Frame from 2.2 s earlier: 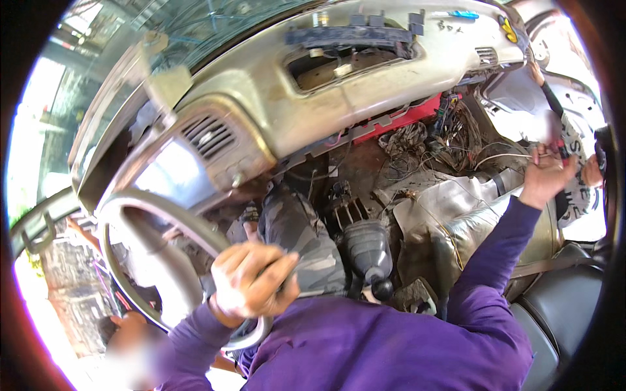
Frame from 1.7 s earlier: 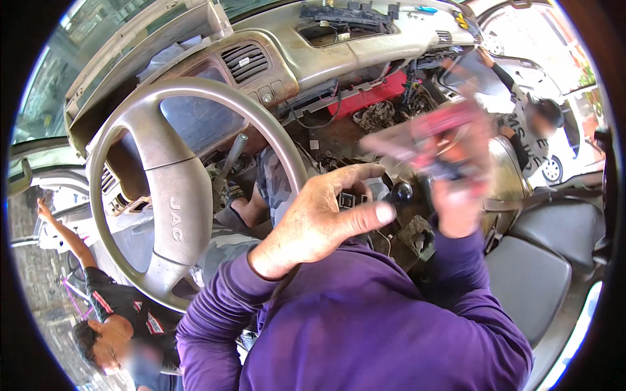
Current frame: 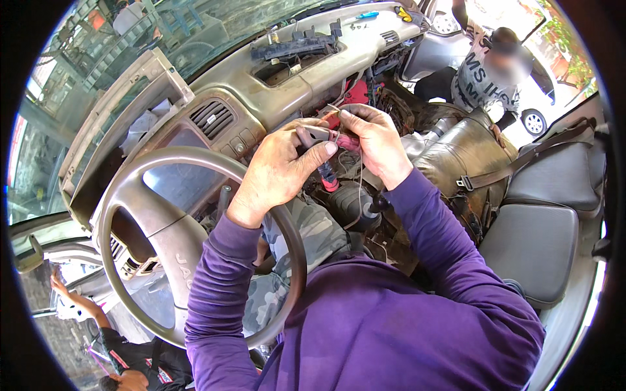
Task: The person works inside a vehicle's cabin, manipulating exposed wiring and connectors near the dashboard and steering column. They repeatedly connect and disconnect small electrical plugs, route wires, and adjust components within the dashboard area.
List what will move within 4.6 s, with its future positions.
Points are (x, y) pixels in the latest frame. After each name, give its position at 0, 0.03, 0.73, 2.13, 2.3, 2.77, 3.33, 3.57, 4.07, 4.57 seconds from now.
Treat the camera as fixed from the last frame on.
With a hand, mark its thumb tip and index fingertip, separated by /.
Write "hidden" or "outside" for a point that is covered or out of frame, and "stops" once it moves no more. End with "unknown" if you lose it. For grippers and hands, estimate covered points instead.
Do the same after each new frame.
red-handled clamp pliers: (328, 150) (325, 148) (328, 155) (356, 107) (347, 112) (325, 109) (316, 108) (318, 107) (313, 111) (311, 116)
thin yellow wire: (360, 176) (359, 175) (335, 128) (337, 124) (335, 132) (332, 131) (333, 130) (337, 131) (332, 140) (326, 149)
small black electrical switch: hidden hidden hidden hidden (317, 134) (308, 128) (304, 133) (309, 131) (308, 133) (305, 137)
left hand: (335, 150)/(331, 138) (334, 151)/(330, 137) (333, 153)/(336, 147) (320, 124)/(317, 119) (311, 120)/(311, 118) (298, 123)/(301, 118) (299, 125)/(301, 124) (300, 121)/(303, 122) (317, 137)/(299, 127) (298, 126)/(299, 125)
right hand: (341, 114)/(334, 114) (341, 114)/(333, 114) (341, 136)/(339, 139) (358, 123)/(353, 107) (352, 128)/(348, 109) (332, 118)/(330, 101) (322, 110)/(316, 103) (324, 110)/(317, 103) (321, 116)/(319, 110) (318, 124)/(318, 111)

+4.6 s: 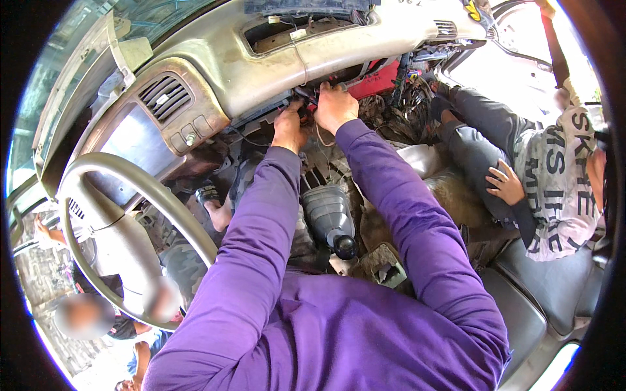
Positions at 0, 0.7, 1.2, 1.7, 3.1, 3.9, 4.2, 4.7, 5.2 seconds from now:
thin yellow wire: (322, 138) (329, 163) (315, 129) (326, 135) (303, 104) (314, 113) hidden hidden hidden
small black electrical switch: (303, 115) hidden hidden hidden (274, 116) (292, 124) (301, 120) (308, 124) hidden
left hand: (299, 100)/(302, 99) (315, 125)/(319, 126) (325, 142)/(330, 144) (307, 163)/(318, 137) (290, 110)/(287, 113) (306, 121)/(310, 123) (319, 115)/(324, 115) (343, 120)/(338, 124) (337, 111)/(339, 108)
right hand: (322, 105)/(328, 89) (322, 111)/(335, 91) (348, 154)/(335, 169) (337, 144)/(341, 136) (452, 265)/(462, 272) (444, 261)/(454, 268) (454, 261)/(459, 266) (466, 252)/(472, 250) (497, 262)/(494, 265)

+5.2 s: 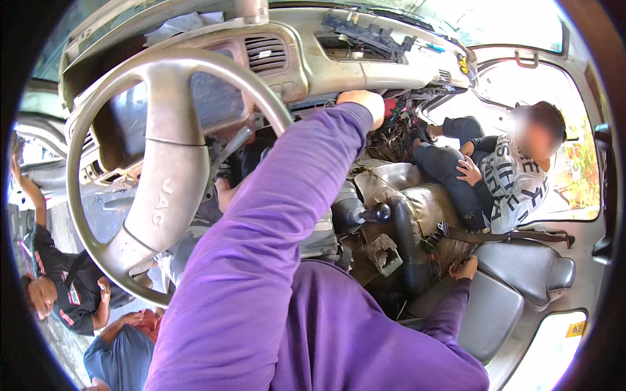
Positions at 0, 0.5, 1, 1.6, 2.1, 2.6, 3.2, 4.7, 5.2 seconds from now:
thin yellow wire: hidden (344, 116) (348, 129) (336, 133) (327, 118) (332, 117) (332, 117) (330, 114) (336, 114)
dark-handled metal wire cutters: hidden hidden hidden (386, 130) (363, 142) (362, 149) (352, 150) (348, 151) (344, 139)
left hand: (380, 118)/(377, 117) (382, 130)/(379, 125) (410, 154)/(405, 149) (290, 158)/(298, 160) (332, 142)/(330, 139) (344, 135)/(346, 129) (338, 135)/(337, 138) (327, 133)/(327, 133) (321, 128)/(327, 131)
right hand: (471, 261)/(468, 264) (396, 132)/(388, 131) (393, 131)/(387, 128) (365, 134)/(363, 136) (356, 164)/(361, 162) (363, 178)/(373, 164) (360, 175)/(369, 168) (348, 174)/(357, 170) (352, 159)/(360, 152)

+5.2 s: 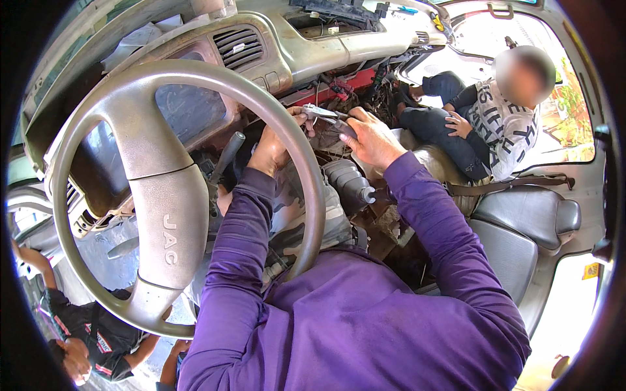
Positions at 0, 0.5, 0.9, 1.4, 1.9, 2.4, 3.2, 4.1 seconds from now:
thin yellow wire: (317, 95) (312, 99) (315, 99) (316, 103) (307, 112) (315, 119) (317, 112) (320, 116)
dark-handled metal wire cutters: (331, 119) (331, 133) (334, 139) (322, 143) (391, 139) (458, 225) hidden hidden
left hand: (306, 114)/(312, 115) (321, 116)/(308, 126) (329, 120)/(311, 131) (321, 124)/(304, 136) (299, 135)/(306, 137) (293, 132)/(301, 134) (301, 142)/(311, 139) (301, 148)/(291, 132)
right hand: (344, 137)/(350, 128) (336, 150)/(344, 145) (335, 156)/(341, 152) (319, 163)/(323, 162) (391, 162)/(393, 167) (452, 227)/(459, 229) (311, 142)/(308, 130) (314, 151)/(312, 146)

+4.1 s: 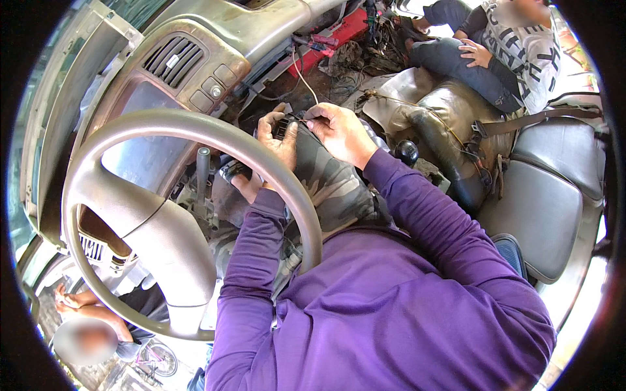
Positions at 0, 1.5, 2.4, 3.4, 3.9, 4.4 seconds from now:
small black electrical switch: (284, 127) (298, 126) (293, 130) (292, 113) stops
left hand: (297, 123)/(281, 111) (276, 114)/(289, 108) (280, 113)/(298, 116) (280, 107)/(287, 107) stops
right hand: (311, 124)/(308, 118) (321, 116)/(318, 111) (315, 119)/(313, 112) unknown

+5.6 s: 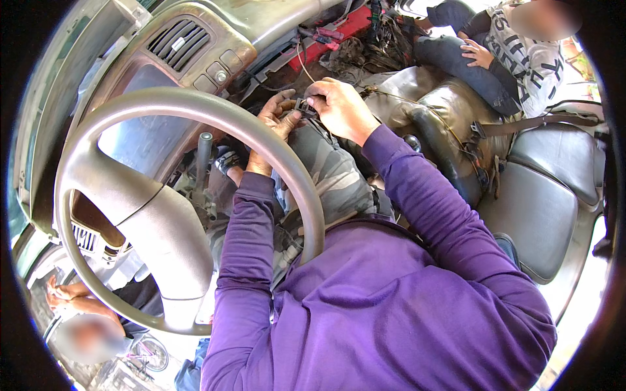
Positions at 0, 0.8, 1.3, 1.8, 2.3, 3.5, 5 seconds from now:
left hand: (299, 111)/(292, 92) (302, 113)/(293, 92) (302, 113)/(298, 98) (295, 109)/(297, 98) (300, 96)/(302, 94) (306, 112)/(296, 95) (309, 115)/(305, 94)
right hand: (311, 100)/(308, 97) (310, 105)/(309, 101) (309, 101)/(309, 96) (314, 89)/(313, 84) (309, 88)/(308, 85) (307, 94)/(307, 95) (312, 97)/(309, 89)

